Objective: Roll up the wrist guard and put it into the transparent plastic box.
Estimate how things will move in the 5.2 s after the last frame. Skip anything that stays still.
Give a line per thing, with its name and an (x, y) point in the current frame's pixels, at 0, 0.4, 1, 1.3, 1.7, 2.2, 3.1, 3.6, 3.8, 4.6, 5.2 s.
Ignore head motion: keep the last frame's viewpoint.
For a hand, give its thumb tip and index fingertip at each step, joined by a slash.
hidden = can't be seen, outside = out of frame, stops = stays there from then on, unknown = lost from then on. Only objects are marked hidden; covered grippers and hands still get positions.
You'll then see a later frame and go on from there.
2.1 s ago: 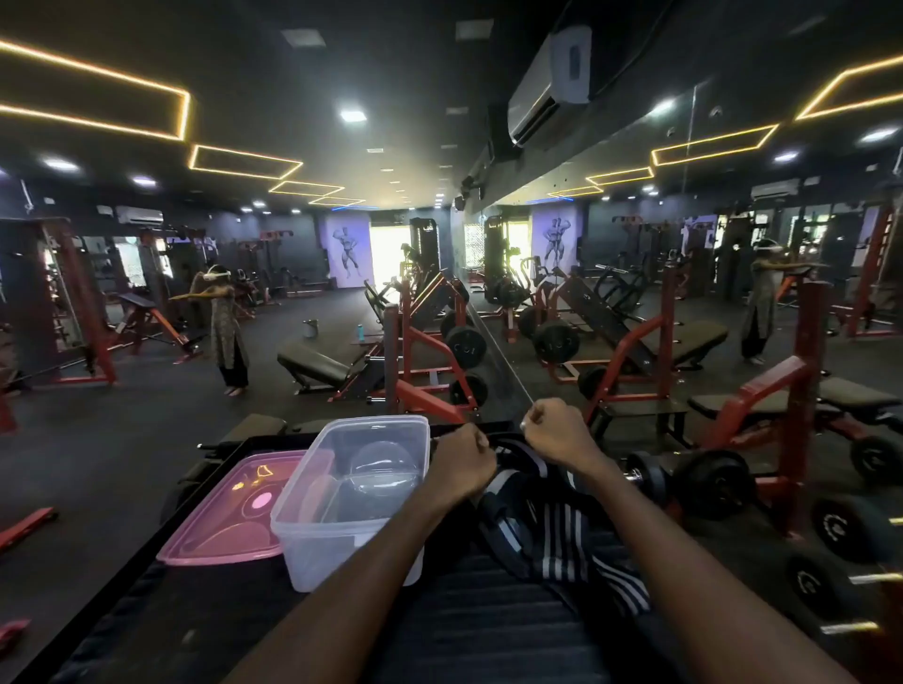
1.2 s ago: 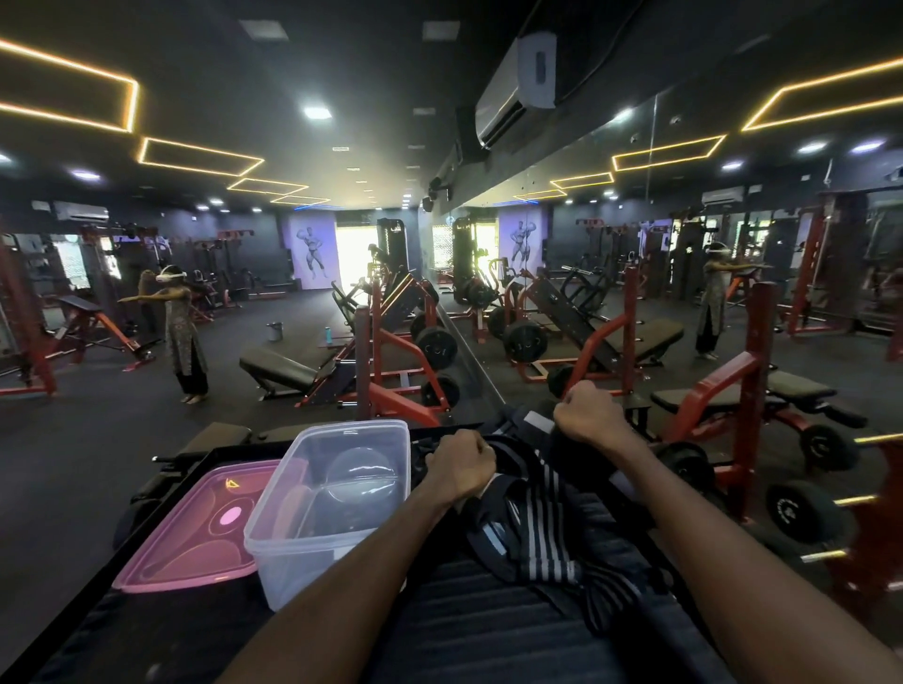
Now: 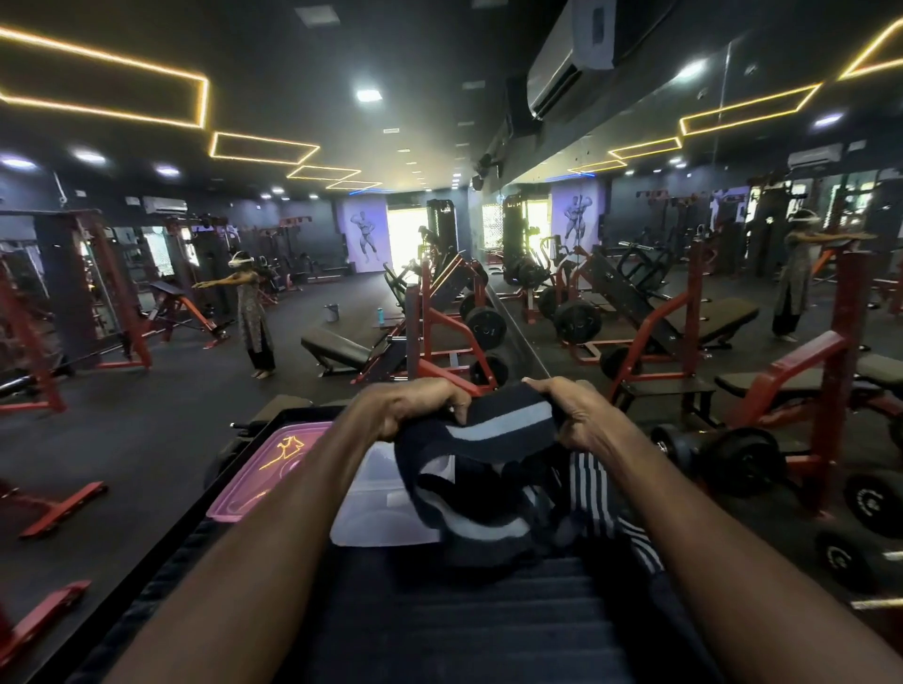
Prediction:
black wrist guard with one grey stripe: (473, 465) (442, 533) (437, 606) (427, 610) stops
black wrist guard with one grey stripe: (517, 458) (517, 458) (517, 458) (515, 471) (543, 460) (573, 468) (446, 601) (374, 675) outside hidden outside
left hand: (461, 423)/(474, 433) (453, 479)/(446, 491) (517, 564)/(499, 545) (480, 552)/(460, 535) (547, 478)/(508, 414) (534, 445)/(540, 421) (535, 518)/(526, 477) (524, 558)/(516, 564) (516, 570)/(502, 575) (486, 510)/(494, 502) (461, 533)/(479, 535)
right hand: (518, 395)/(517, 401) (505, 466)/(520, 484) (536, 430)/(539, 437) (537, 458)/(535, 453) (552, 404)/(541, 401) (578, 419)/(569, 426) (565, 453)/(552, 438) (538, 467)/(554, 464) (516, 488)/(535, 473) (498, 447)/(501, 475) (548, 464)/(560, 481)

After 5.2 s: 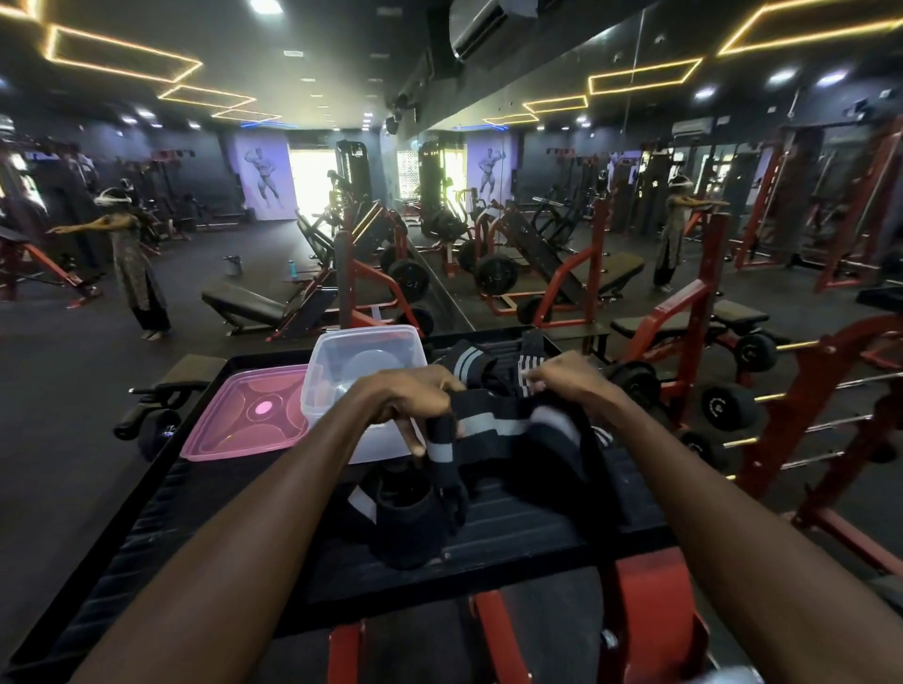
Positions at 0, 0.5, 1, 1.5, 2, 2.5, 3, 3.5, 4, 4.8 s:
black wrist guard with one grey stripe: (505, 434) (470, 423) (522, 450) (477, 482) (482, 475) (495, 471) (515, 472) (516, 471) stops
left hand: (456, 428)/(471, 429) (472, 348)/(463, 370) (457, 324)/(457, 328) (466, 361)/(465, 365) (470, 361)/(468, 362) (480, 364)/(478, 362) (499, 374)/(496, 371) (499, 367)/(499, 368) (500, 367)/(494, 368) (504, 357)/(489, 347)
right hand: (516, 374)/(526, 387) (450, 403)/(455, 405) (470, 347)/(467, 364) (473, 366)/(475, 365) (481, 374)/(480, 364) (486, 377)/(487, 366) (502, 376)/(499, 372) (503, 379)/(500, 369) (501, 376)/(497, 370) (509, 372)/(505, 366)

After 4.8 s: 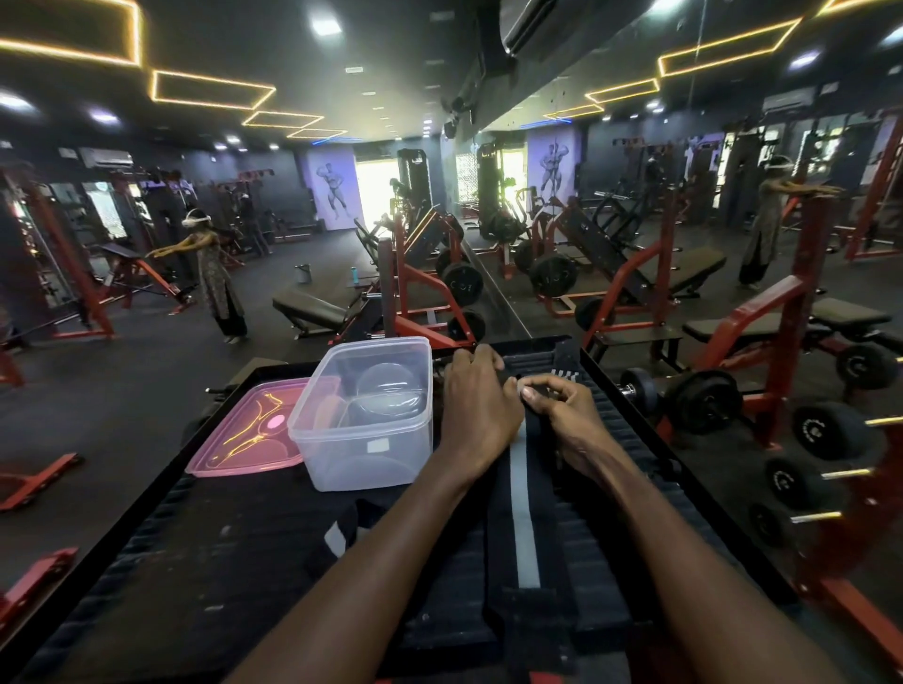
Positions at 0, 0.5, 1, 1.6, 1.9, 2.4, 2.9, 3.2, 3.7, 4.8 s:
black wrist guard with one grey stripe: (522, 508) (518, 503) (510, 508) (524, 508) (521, 507) (517, 502) (503, 497) (494, 498) (511, 483) (515, 458)
left hand: (510, 380)/(494, 368) (515, 390)/(514, 414) (500, 405)/(482, 412) (499, 406)/(489, 417) (491, 416)/(488, 417) (483, 419)/(486, 408) (472, 412)/(481, 405) (469, 413)/(481, 403) (480, 408)/(480, 404) (491, 407)/(485, 393)
right hand: (521, 396)/(516, 389) (517, 409)/(515, 396) (508, 426)/(506, 406) (511, 417)/(506, 406) (509, 407)/(504, 408) (509, 403)/(500, 412) (515, 400)/(493, 401) (509, 402)/(491, 400) (504, 418)/(498, 401) (514, 414)/(503, 394)

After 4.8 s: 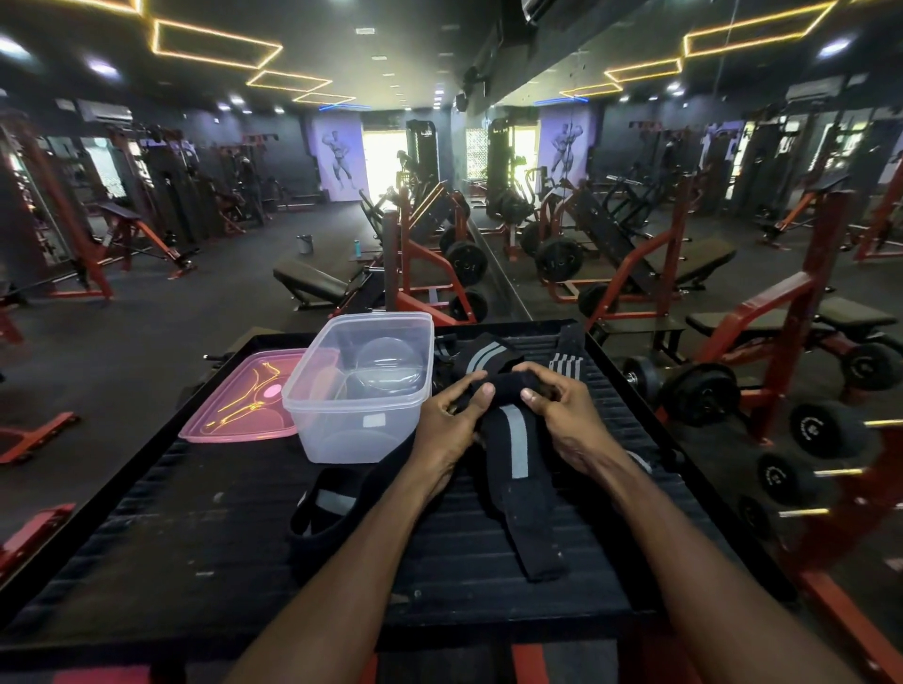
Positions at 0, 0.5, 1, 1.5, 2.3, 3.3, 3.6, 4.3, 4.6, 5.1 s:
black wrist guard with one grey stripe: (516, 440) (508, 431) (505, 408) (507, 395) (499, 397) (505, 400) (505, 410) (492, 407) (486, 422) (471, 471)
left hand: (495, 388)/(489, 373) (494, 391)/(492, 388) (494, 397)/(487, 385) (500, 399)/(496, 389) (496, 396)/(488, 385) (500, 405)/(497, 383) (495, 422)/(501, 387) (438, 413)/(438, 398) (429, 437)/(414, 432) (407, 433)/(392, 442)
right hand: (518, 395)/(508, 375) (512, 399)/(508, 377) (513, 408)/(508, 376) (514, 410)/(510, 378) (508, 406)/(503, 383) (501, 425)/(500, 402) (491, 434)/(492, 404) (474, 426)/(489, 412) (465, 429)/(492, 419) (463, 443)/(486, 435)

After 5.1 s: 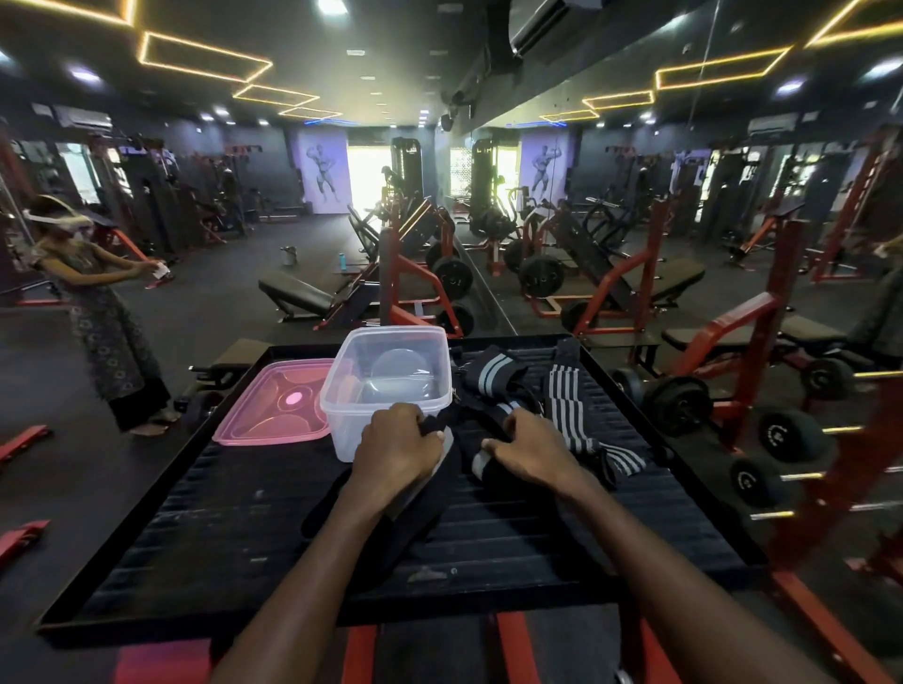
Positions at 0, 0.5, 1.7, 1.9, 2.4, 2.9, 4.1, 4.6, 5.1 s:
black wrist guard with one grey stripe: (402, 501) (404, 501) (369, 550) (349, 596) (377, 552) (376, 558) (380, 553) (382, 555) (382, 560)
black wrist guard with one grey stripe: (492, 465) hidden hidden (462, 501) stops
left hand: (439, 431)/(425, 439) (414, 426)/(419, 454) (419, 395)/(406, 410) (418, 412)/(426, 422) (403, 380)/(407, 387) (406, 391)/(406, 395) (410, 403)/(414, 398) (410, 413)/(416, 411) (406, 418)/(416, 410)
right hand: (484, 442)/(503, 435) (438, 437)/(437, 436) (349, 555)/(364, 585) (350, 446)/(370, 484) (418, 376)/(432, 400) (420, 392)/(424, 397) (432, 405)/(425, 397) (434, 411)/(428, 398) (434, 417)/(425, 408)

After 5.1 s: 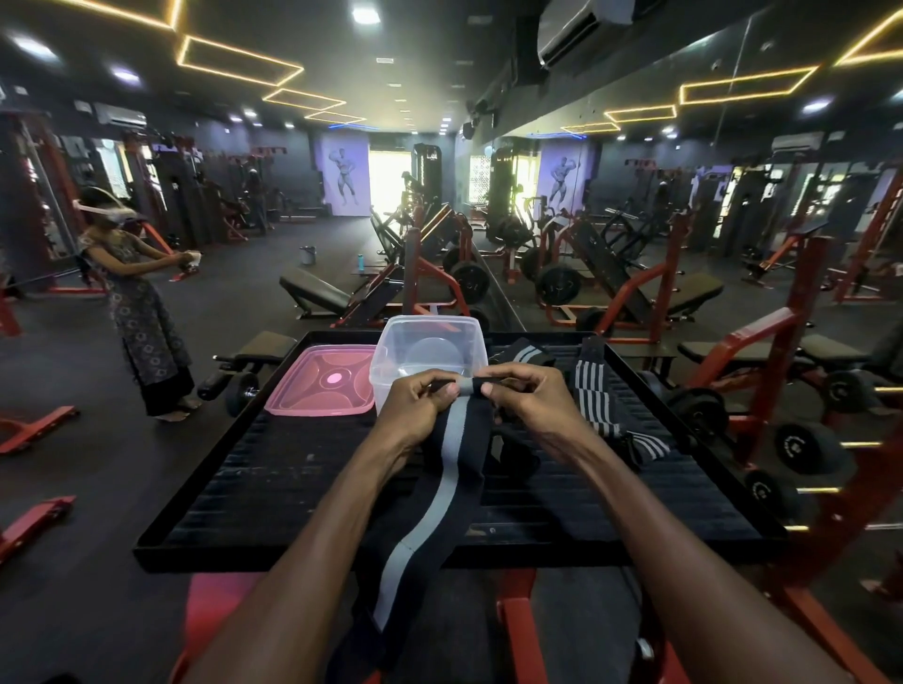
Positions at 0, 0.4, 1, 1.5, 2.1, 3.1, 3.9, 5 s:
black wrist guard with one grey stripe: (435, 511) (454, 514) (484, 509) (487, 510) (501, 511) (506, 508) (483, 498) (463, 493)
left hand: (455, 389)/(466, 381) (462, 383)/(470, 390) (468, 388)/(483, 390) (464, 394)/(481, 392) (484, 399)/(485, 390) (491, 391)/(496, 395) (484, 403)/(486, 390) (467, 399)/(468, 390)
right hand: (483, 387)/(475, 378) (493, 391)/(485, 375) (503, 389)/(492, 366) (504, 393)/(494, 380) (508, 393)/(506, 392) (508, 400)/(504, 389) (499, 413)/(490, 390) (473, 407)/(466, 386)

